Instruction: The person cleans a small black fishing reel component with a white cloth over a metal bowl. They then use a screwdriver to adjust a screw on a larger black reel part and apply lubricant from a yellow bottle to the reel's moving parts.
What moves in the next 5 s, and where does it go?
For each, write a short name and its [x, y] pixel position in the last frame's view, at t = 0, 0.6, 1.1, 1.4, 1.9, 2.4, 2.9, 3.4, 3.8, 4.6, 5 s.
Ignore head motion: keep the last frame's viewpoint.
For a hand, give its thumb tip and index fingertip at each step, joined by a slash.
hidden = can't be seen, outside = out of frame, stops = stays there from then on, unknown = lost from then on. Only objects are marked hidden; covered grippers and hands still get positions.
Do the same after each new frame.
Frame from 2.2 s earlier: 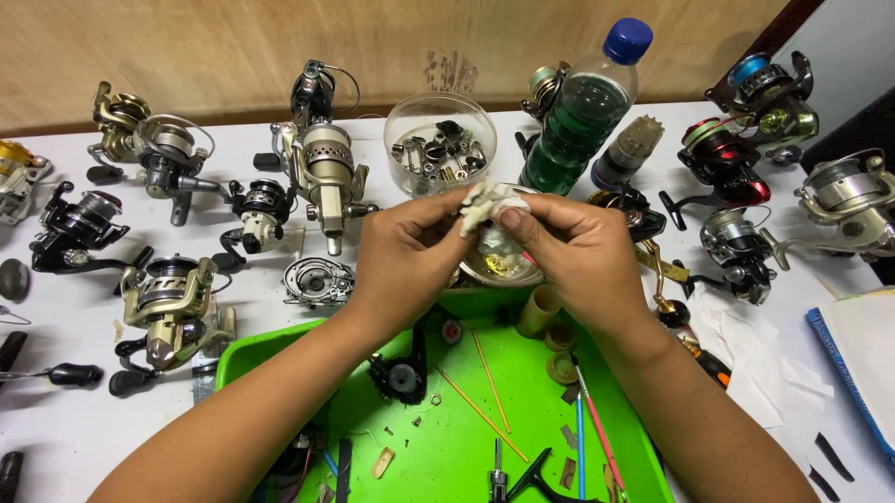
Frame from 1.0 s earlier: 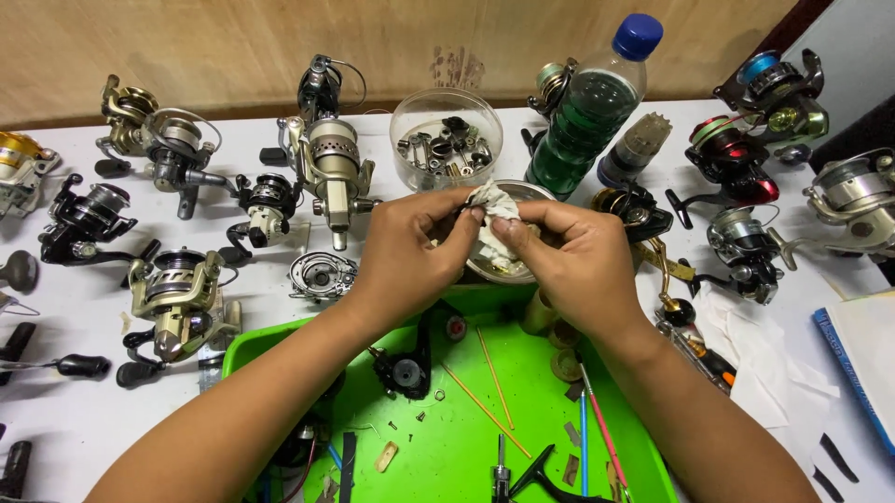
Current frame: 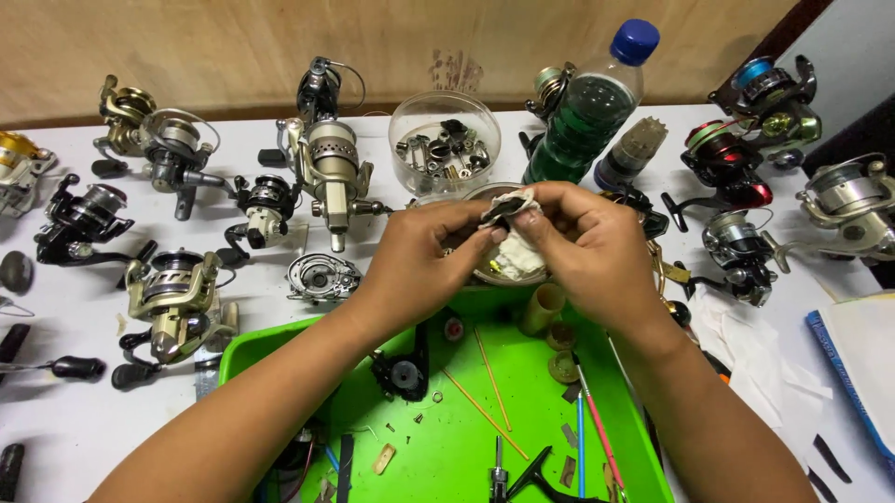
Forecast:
stained white cloth: [515, 238] [511, 232] [508, 239] [499, 243] [491, 257] [587, 247] [532, 244] [519, 260] hidden hidden [507, 234]
small black reel side cover: [501, 214] [508, 219] [505, 203] [498, 203] [495, 217] [486, 195] [488, 197] [510, 211] [513, 215] stops
left hand: [494, 232]/[503, 203] [489, 222]/[504, 198] [485, 222]/[496, 175] [478, 218]/[486, 190] [482, 221]/[489, 215] [468, 198]/[469, 188] [476, 214]/[482, 175] [501, 237]/[509, 196] [497, 240]/[505, 199] [491, 225]/[507, 195] [490, 225]/[510, 197]
right hand: [525, 219]/[514, 198] [531, 224]/[517, 172] [515, 231]/[522, 166] [515, 223]/[522, 165] [512, 225]/[508, 221] [596, 166]/[606, 158] [534, 210]/[532, 181] [521, 216]/[519, 206] [522, 214]/[518, 213] [524, 220]/[517, 213] [520, 235]/[514, 223]

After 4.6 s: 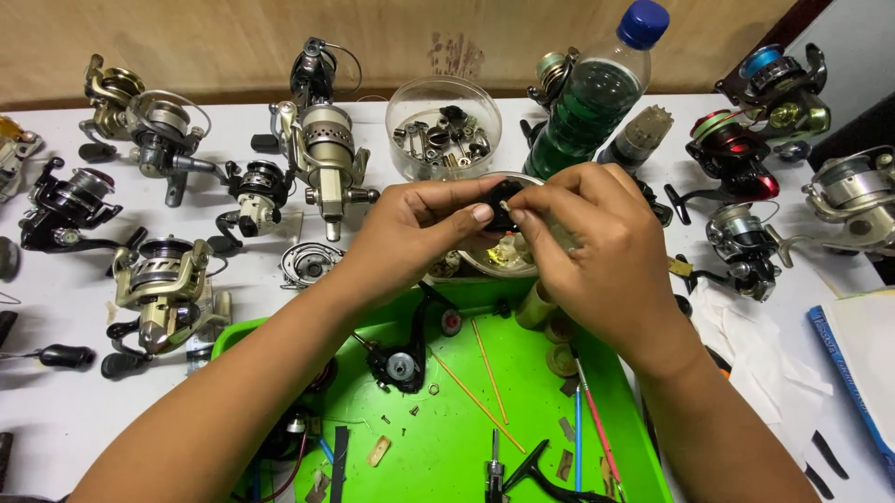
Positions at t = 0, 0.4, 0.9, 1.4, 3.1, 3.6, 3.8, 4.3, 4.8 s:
stained white cloth: hidden [504, 224] [505, 219] [506, 213] hidden hidden hidden [573, 489] outside
small black reel side cover: [503, 204] [506, 209] [508, 214] [505, 208] outside outside stops
left hand: [487, 215]/[505, 183] [487, 215]/[508, 186] [495, 229]/[511, 194] [481, 215]/[507, 183] outside outside/[372, 476] [313, 431]/[331, 415] [344, 343]/[361, 270] [338, 318]/[356, 298]

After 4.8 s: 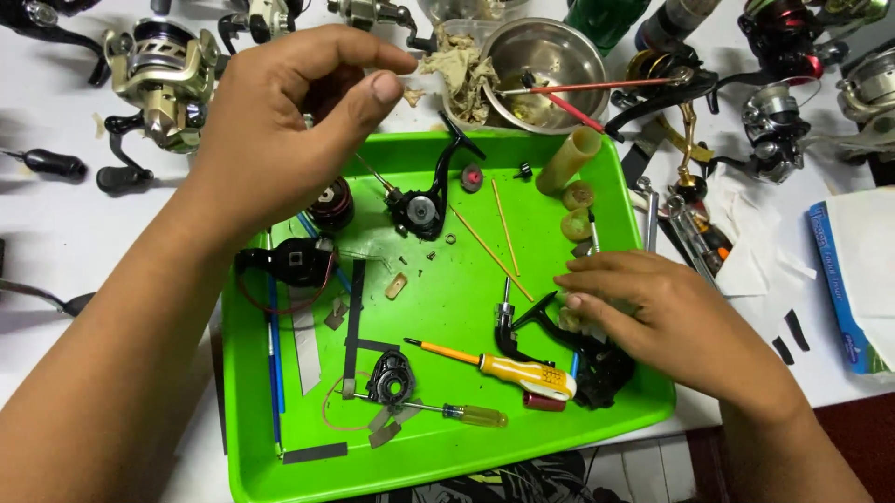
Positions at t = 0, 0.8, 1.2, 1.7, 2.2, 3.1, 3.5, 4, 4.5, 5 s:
stained white cloth: [587, 323] [658, 268] [659, 251] [689, 262] stops
black reel body with silver gear and shaft: [421, 208] [421, 208] [421, 208] [421, 208] [421, 208] [430, 213] [440, 208] [442, 210] [439, 208] [515, 145]
left hand: [396, 82]/[410, 75] [385, 117]/[403, 77] [376, 112]/[385, 89] [419, 117]/[438, 95] [452, 144]/[464, 105] [414, 80]/[432, 52] [402, 62]/[431, 38] [401, 48]/[435, 36] [387, 39]/[421, 32] outside
right hand: [571, 308]/[559, 283] [659, 273]/[664, 240] [632, 285]/[633, 249] [642, 295]/[642, 265] [643, 292]/[645, 259] [449, 223]/[448, 190] [465, 216]/[456, 192] [441, 239]/[455, 193] [441, 235]/[446, 191] [505, 186]/[516, 104]

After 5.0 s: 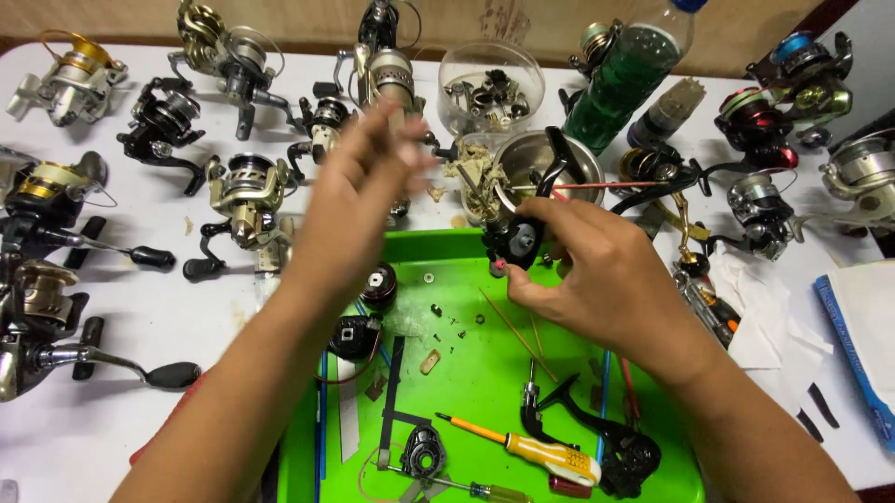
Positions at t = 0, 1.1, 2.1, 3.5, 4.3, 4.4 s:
black reel body with silver gear and shaft: [522, 239] [497, 237] [506, 243] stops
left hand: [407, 147]/[396, 94] [476, 246]/[495, 217] [486, 252]/[502, 224] [484, 247]/[508, 253] [485, 252]/[509, 254] [482, 254]/[507, 234]
right hand: [514, 273]/[519, 210] [509, 252]/[511, 236] [520, 246]/[523, 244] [525, 244]/[523, 244] [523, 246]/[517, 245] [522, 247]/[515, 244]

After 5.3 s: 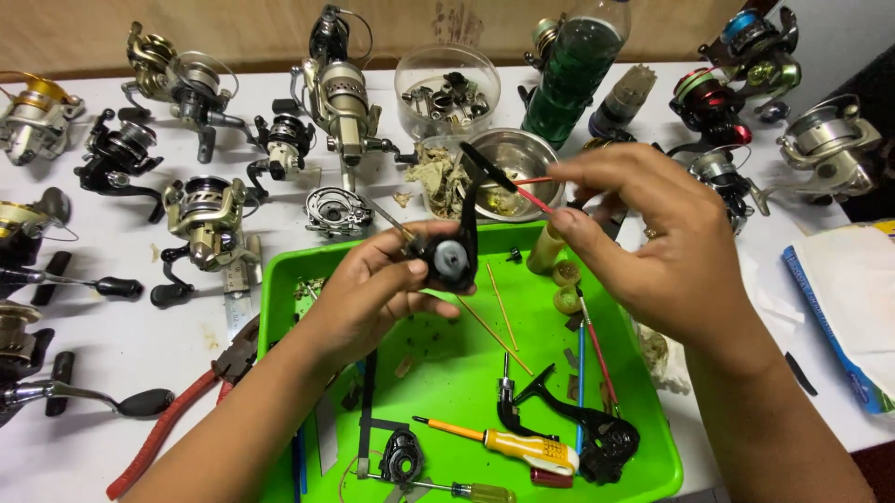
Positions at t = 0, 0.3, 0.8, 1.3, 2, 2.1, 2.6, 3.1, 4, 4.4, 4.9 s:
black reel body with silver gear and shaft: [450, 258] [468, 282] [535, 302] [531, 323] [528, 327] [529, 328] [529, 331] [534, 329] [488, 311] [462, 282] [440, 256]
left hand: [428, 270]/[455, 232] [444, 289]/[477, 250] [471, 307]/[473, 254] [479, 318]/[478, 312] [481, 318]/[470, 312] [480, 319]/[473, 311] [478, 326]/[470, 319] [474, 317]/[484, 273] [454, 311]/[492, 278] [443, 288]/[471, 238] [429, 275]/[440, 222]
right hand: [552, 215]/[549, 176] [496, 197]/[478, 162] [528, 190]/[509, 182] [503, 222]/[486, 213] [500, 227]/[480, 226] [501, 228]/[481, 224] [495, 232]/[477, 230] [498, 241]/[472, 231] [426, 231]/[411, 221] [524, 304]/[604, 345] [524, 476]/[530, 442]

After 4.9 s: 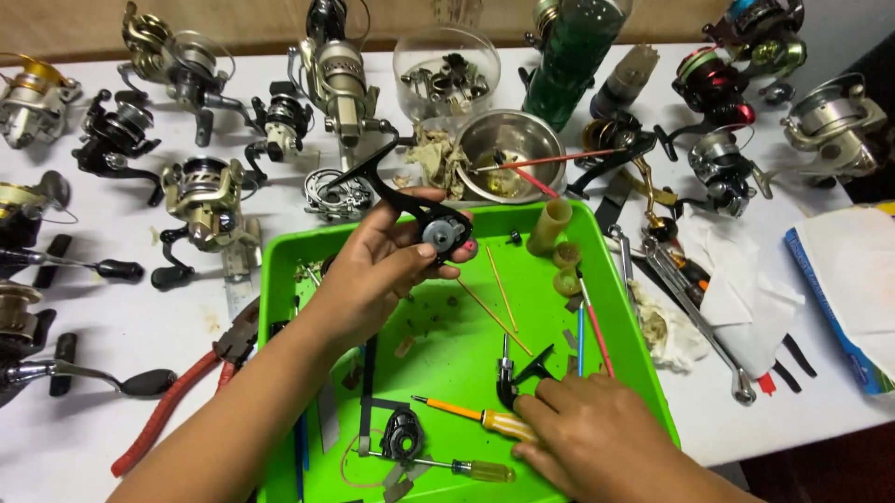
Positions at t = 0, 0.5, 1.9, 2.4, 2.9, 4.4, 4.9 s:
black reel body with silver gear and shaft: [441, 233] [433, 232] [439, 248] [446, 251] [446, 242] stops
yellow and white screwdriver: [509, 425] [594, 348] [560, 324] [562, 328] [562, 319] [567, 318] [572, 317]
left hand: [430, 251]/[440, 199] [431, 242]/[442, 196] [448, 268]/[461, 213] [444, 280]/[464, 220] [455, 271]/[463, 209] stops
right hand: [524, 453]/[529, 419] [600, 377]/[581, 324] [562, 336]/[542, 301] [558, 336]/[542, 306] [550, 326]/[548, 294] [576, 329]/[567, 273] [559, 334]/[576, 273]

